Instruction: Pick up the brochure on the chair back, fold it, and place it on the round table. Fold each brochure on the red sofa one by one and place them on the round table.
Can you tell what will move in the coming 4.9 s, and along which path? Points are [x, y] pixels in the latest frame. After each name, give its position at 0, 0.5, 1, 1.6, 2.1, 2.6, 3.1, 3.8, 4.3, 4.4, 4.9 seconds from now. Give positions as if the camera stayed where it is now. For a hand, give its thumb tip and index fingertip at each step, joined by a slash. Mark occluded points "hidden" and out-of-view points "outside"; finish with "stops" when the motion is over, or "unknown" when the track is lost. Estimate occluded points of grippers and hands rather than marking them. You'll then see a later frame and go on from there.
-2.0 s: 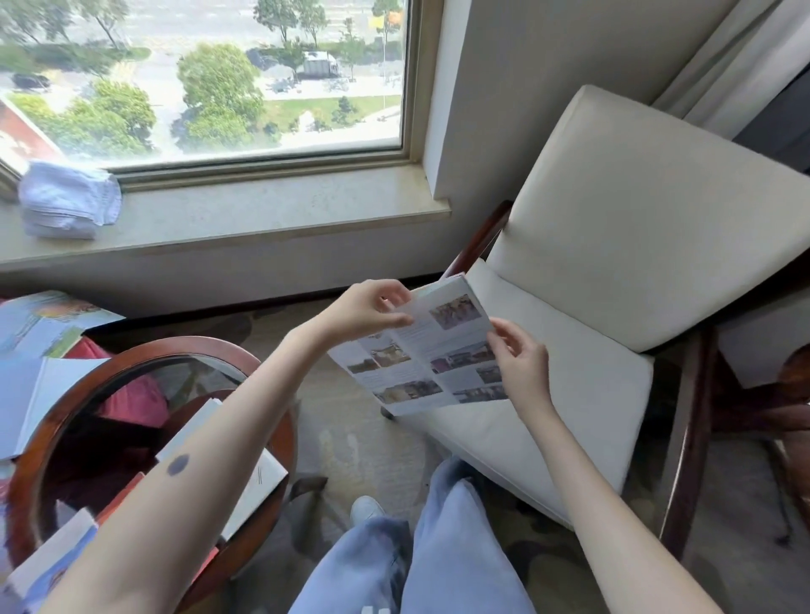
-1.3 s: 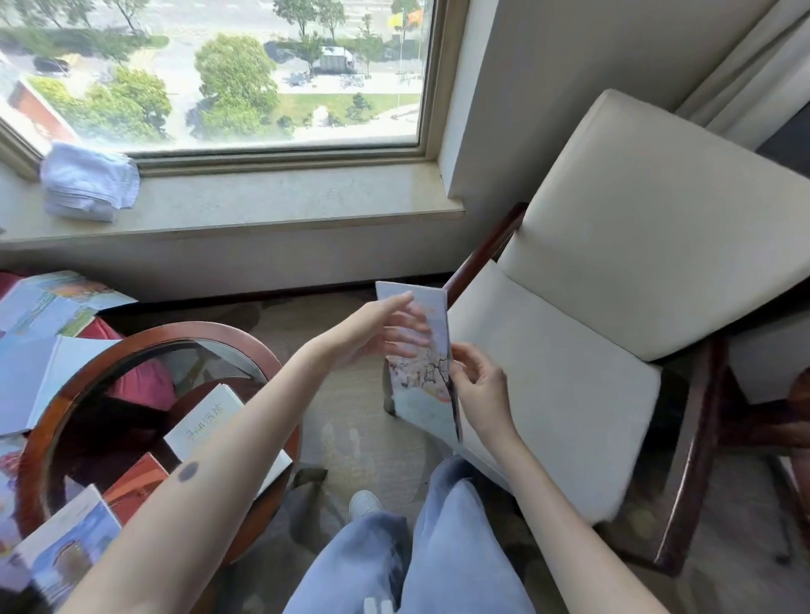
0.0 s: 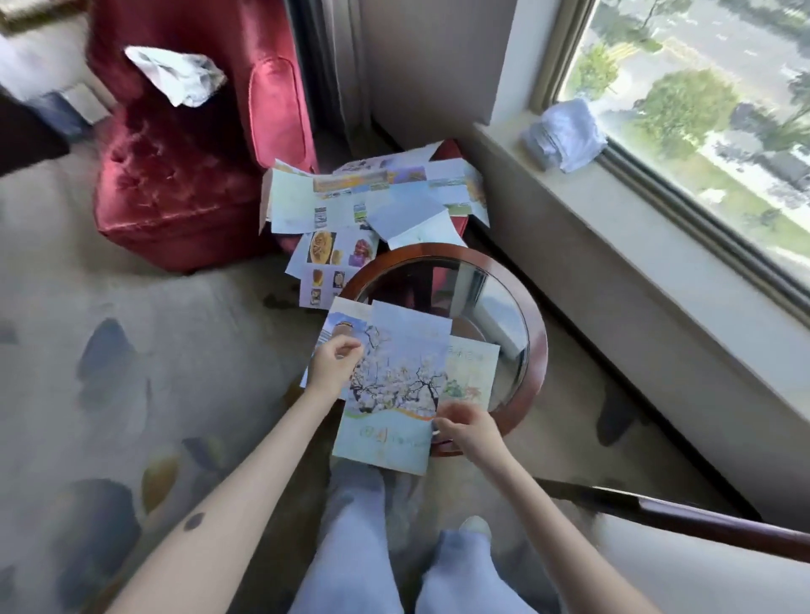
blue brochure with blossom cover: [395, 386] [353, 365] [354, 358] [362, 365] [364, 358] [356, 359] [374, 373] stops
left hand: [359, 350]/[361, 348] [317, 326]/[319, 327] [317, 328]/[323, 321] [330, 340]/[328, 323] [346, 353]/[345, 327] [340, 327]/[346, 313] [254, 255]/[265, 255] [231, 188]/[240, 193] [300, 170]/[308, 176] [303, 174]/[311, 180] [303, 188]/[310, 197]
right hand: [437, 424]/[433, 423] [364, 374]/[360, 374] [358, 361]/[357, 362] [367, 371]/[369, 373] [350, 365]/[358, 341] [346, 339]/[353, 324] [294, 258]/[306, 244] [351, 227]/[354, 234] [394, 240]/[382, 252] [396, 239]/[387, 248] [398, 215]/[396, 217]

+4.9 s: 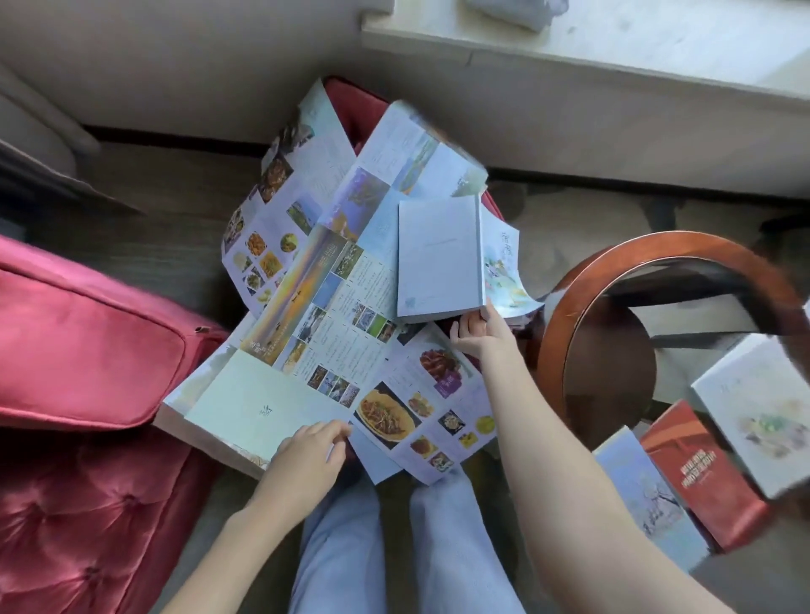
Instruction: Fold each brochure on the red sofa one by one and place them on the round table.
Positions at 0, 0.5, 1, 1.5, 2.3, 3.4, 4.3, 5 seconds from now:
pale blue booklet with watercolor cover: [456, 257] [428, 273] [401, 357] [439, 357] [642, 428] [788, 417] [780, 415] [788, 415]
left hand: [341, 428]/[353, 418] [371, 290]/[367, 278] [417, 384]/[412, 364] [429, 358]/[445, 330] [638, 446]/[650, 441] [732, 391]/[710, 373] [763, 405]/[769, 380] [755, 378]/[753, 343]
right hand: [475, 295]/[470, 298] [412, 355]/[416, 353] [438, 431]/[441, 406] [409, 362]/[433, 308] [692, 493]/[697, 514] outside [778, 413]/[794, 404] [781, 434]/outside

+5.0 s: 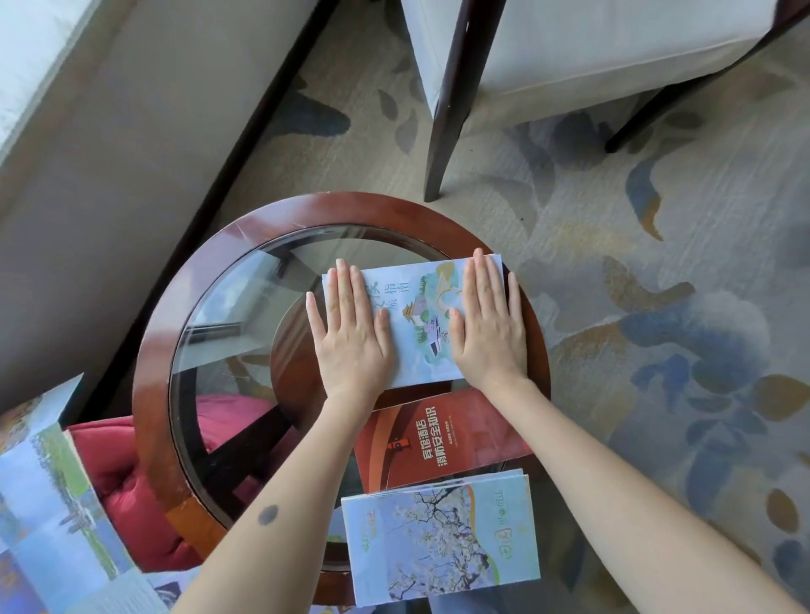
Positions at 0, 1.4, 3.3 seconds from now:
pale blue booklet with watercolor cover: [415, 322] hidden [314, 462]
green brochure with colorful fields cover: [53, 525] [53, 525] outside
left hand: [375, 307]/[345, 272] outside outside
right hand: [458, 306]/[476, 261] outside outside

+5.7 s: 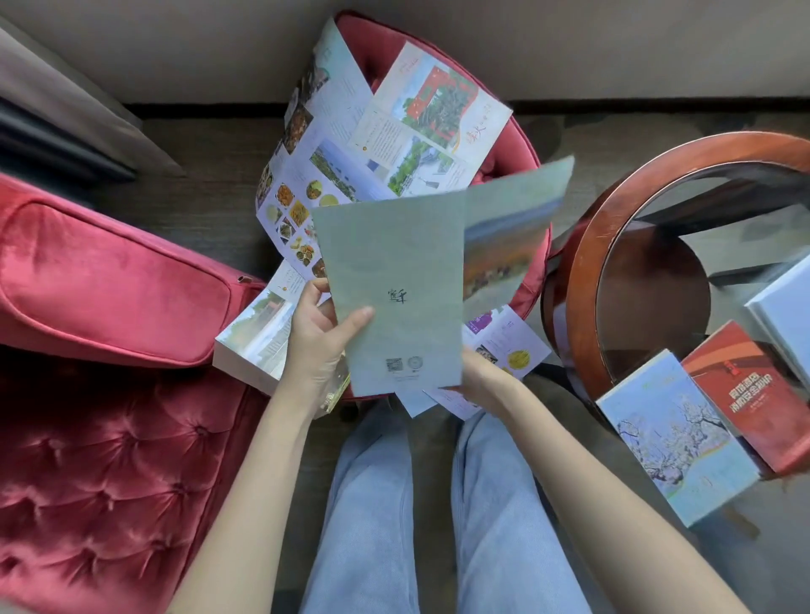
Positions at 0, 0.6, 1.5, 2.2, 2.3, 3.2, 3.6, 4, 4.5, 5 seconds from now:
green brochure with colorful fields cover: [411, 285] [476, 307] [431, 327] [594, 346] [625, 358] [668, 438] [668, 433] [680, 432] stops
purple food brochure with crab cover: [310, 209] [310, 209] [310, 209] [310, 209] [310, 209] [310, 209] [310, 209] [310, 209] [310, 209] [376, 285]
left hand: [370, 314]/[353, 289] [373, 334]/[383, 326] [445, 289]/[443, 289] [584, 278]/[569, 218] [605, 283]/[614, 257] [635, 388]/[628, 386] [639, 384]/[625, 377] [595, 340]/[580, 354] [352, 390]/[356, 393] [398, 361]/[403, 351]
right hand: [428, 355]/[421, 354] [464, 341]/[467, 306] [500, 298]/[520, 266] [619, 332]/[635, 309] [655, 340]/[666, 318] [734, 479]/[740, 482] [734, 474]/[752, 478] [702, 395]/[691, 382] [475, 394]/[484, 399] [514, 341]/[524, 343]

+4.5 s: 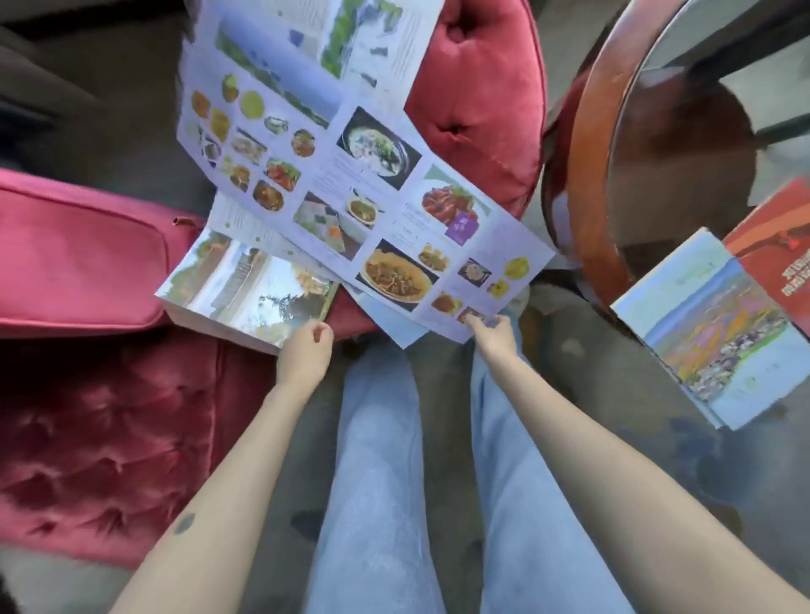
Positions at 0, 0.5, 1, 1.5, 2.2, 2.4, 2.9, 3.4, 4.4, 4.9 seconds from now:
purple food brochure with crab cover: [348, 184] [329, 192] [326, 195] [336, 206] [388, 247] [397, 249] [443, 290] [426, 274] [431, 227] [423, 254]
left hand: [324, 330]/[332, 333] [372, 290]/[378, 278] [479, 320]/[448, 247] [432, 299]/[451, 288] [449, 311]/[439, 275] [476, 312]/[418, 256] [422, 297]/[424, 283] [415, 286]/[321, 207] [381, 256]/[404, 252] [398, 259]/[399, 233]
right hand: [469, 316]/[481, 318] [510, 247]/[523, 247] [484, 266]/[484, 274] [500, 277]/[500, 267] [519, 331]/[506, 311] [523, 328]/[506, 305] [478, 292]/[498, 266] [486, 298]/[482, 271] [476, 240]/[535, 152] [438, 294]/[424, 251]

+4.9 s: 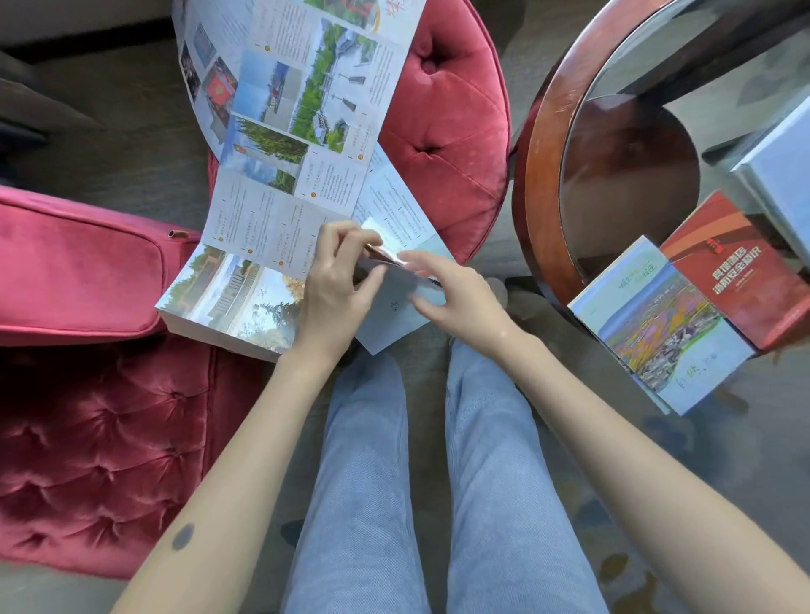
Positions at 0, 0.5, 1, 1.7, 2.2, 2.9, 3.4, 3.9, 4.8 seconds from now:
purple food brochure with crab cover: [399, 262] [420, 206] [446, 171] [639, 285] [651, 325] [663, 327] stops
white scenic brochure with red gate photo: [291, 158] [291, 158] [291, 158] [291, 158] [291, 158] [291, 158] [291, 158] [311, 198] [295, 224]
left hand: [375, 266]/[376, 243] [448, 290]/[436, 232] [394, 187]/[393, 175] [577, 262]/[583, 257] [595, 291]/[577, 289] [547, 256]/[548, 256] [252, 335]/[259, 328] [196, 367]/[205, 360] [179, 368]/[196, 367]
right hand: [411, 296]/[399, 259] [456, 224]/[453, 206] [541, 235]/[546, 219] [679, 336]/[685, 327] [690, 368]/[715, 377] [616, 268]/[609, 261] [357, 321]/[359, 321] [292, 340]/[309, 338] [349, 286]/[359, 293]

